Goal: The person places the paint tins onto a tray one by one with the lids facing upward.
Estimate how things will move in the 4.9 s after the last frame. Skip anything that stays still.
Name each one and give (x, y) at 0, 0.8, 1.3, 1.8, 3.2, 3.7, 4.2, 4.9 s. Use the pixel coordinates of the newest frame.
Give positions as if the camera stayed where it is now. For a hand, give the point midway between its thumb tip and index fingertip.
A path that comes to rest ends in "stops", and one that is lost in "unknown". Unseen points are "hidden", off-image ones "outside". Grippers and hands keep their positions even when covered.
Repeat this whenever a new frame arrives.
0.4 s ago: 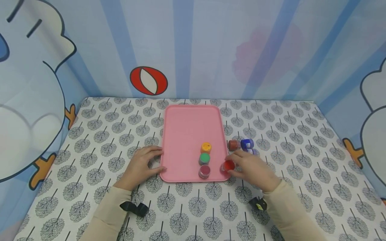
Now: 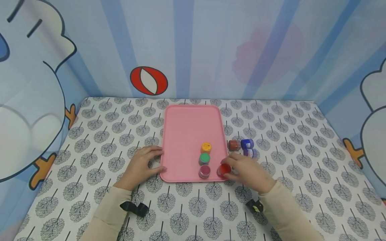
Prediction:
right hand: (220, 166) (220, 166) (226, 161) (231, 159) (243, 152) (246, 150) stops

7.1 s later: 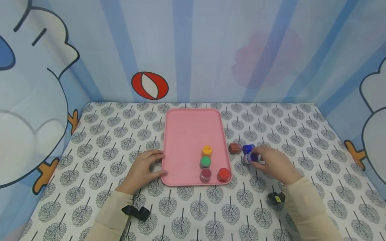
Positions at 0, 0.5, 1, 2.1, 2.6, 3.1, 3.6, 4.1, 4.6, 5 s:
purple paint tin: (251, 158) (246, 157) (241, 156) (226, 159) (224, 161) stops
right hand: (246, 156) (242, 155) (236, 154) (222, 157) (221, 158) (220, 158) (219, 158) (221, 155) (227, 149) (231, 147)

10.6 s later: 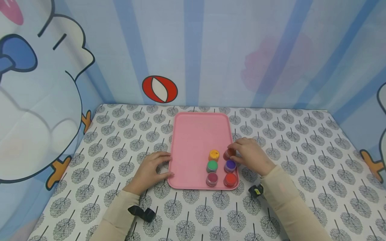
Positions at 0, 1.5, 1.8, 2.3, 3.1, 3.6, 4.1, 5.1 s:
right hand: (227, 151) (226, 151) (226, 151) (228, 150) (235, 149) (242, 149) (251, 150) (253, 152)

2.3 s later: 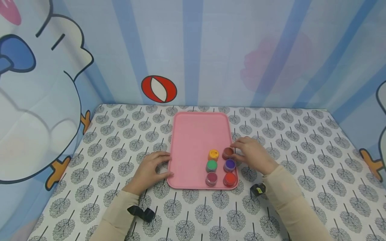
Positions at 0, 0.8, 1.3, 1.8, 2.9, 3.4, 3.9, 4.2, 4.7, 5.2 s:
right hand: (227, 150) (234, 149) (241, 149) (250, 150) (253, 152) (253, 152) (253, 152) (252, 153) (251, 152) (249, 150)

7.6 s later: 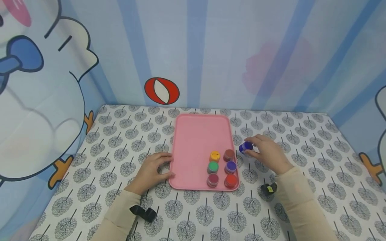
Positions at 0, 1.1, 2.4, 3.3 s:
blue paint tin: (245, 147) (237, 142) (229, 144) hidden
right hand: (240, 144) (231, 140) (224, 141) unknown

